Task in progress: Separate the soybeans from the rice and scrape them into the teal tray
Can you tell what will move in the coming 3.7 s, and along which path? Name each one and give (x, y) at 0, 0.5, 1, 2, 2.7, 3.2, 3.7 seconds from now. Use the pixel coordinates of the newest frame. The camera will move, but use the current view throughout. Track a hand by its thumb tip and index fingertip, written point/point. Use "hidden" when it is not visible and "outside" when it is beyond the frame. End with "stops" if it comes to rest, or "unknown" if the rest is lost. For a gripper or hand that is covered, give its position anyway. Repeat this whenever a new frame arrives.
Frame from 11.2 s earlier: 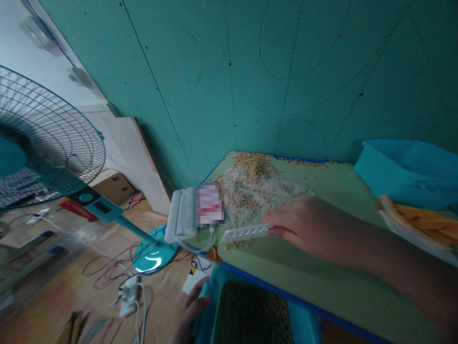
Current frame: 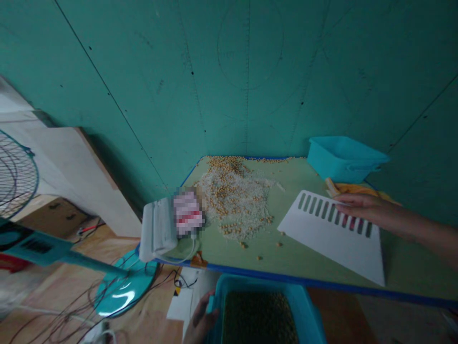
white slotted plastic scraper: (336, 235) (316, 287) (292, 232) (281, 250) (282, 256) (281, 253) (275, 252)
teal tray with beans: (262, 321) (266, 325) (256, 325) (237, 324) stops
right hand: (334, 206)/(324, 207) (314, 247)/(308, 257) (290, 205)/(285, 207) (277, 220)/(275, 225) (277, 223)/(276, 228) (277, 218)/(276, 224) (272, 219)/(268, 221)

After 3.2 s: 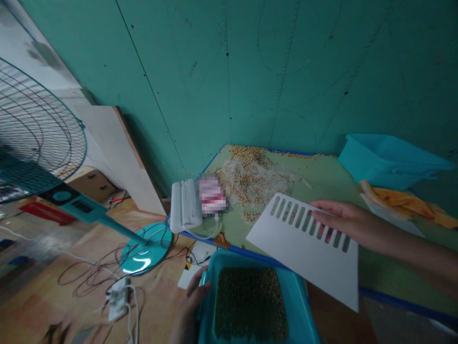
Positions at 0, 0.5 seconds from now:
right hand: (309, 212)/(303, 218) (301, 212)/(294, 214)

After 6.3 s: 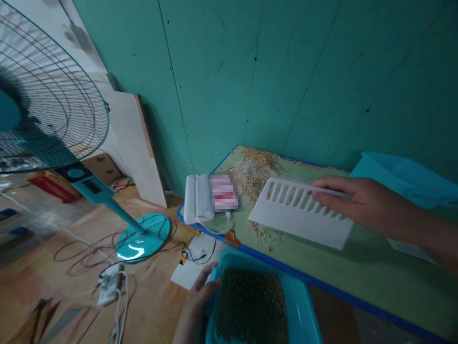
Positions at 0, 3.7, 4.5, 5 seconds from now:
white slotted plastic scraper: (302, 213) (294, 232) (298, 238) (296, 238)
right hand: (312, 199)/(305, 201) (297, 205)/(295, 211) (304, 214)/(301, 223) (303, 218)/(300, 225)

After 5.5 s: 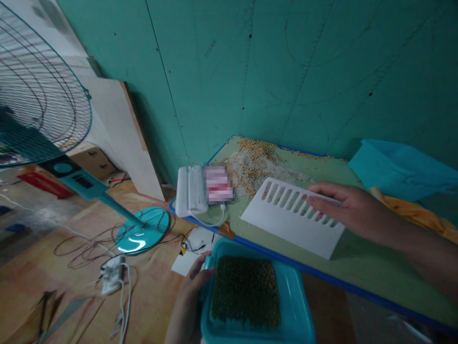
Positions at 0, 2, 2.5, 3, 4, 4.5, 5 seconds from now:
white slotted plastic scraper: (295, 217) (284, 205) (285, 213) (285, 214) (284, 219) (290, 238) (294, 244)
right hand: (307, 201)/(301, 206) (304, 215)/(297, 211) (307, 222)/(299, 218) (310, 223)/(301, 220) (308, 228)/(299, 226) (323, 251)/(310, 249) (338, 262)/(321, 254)

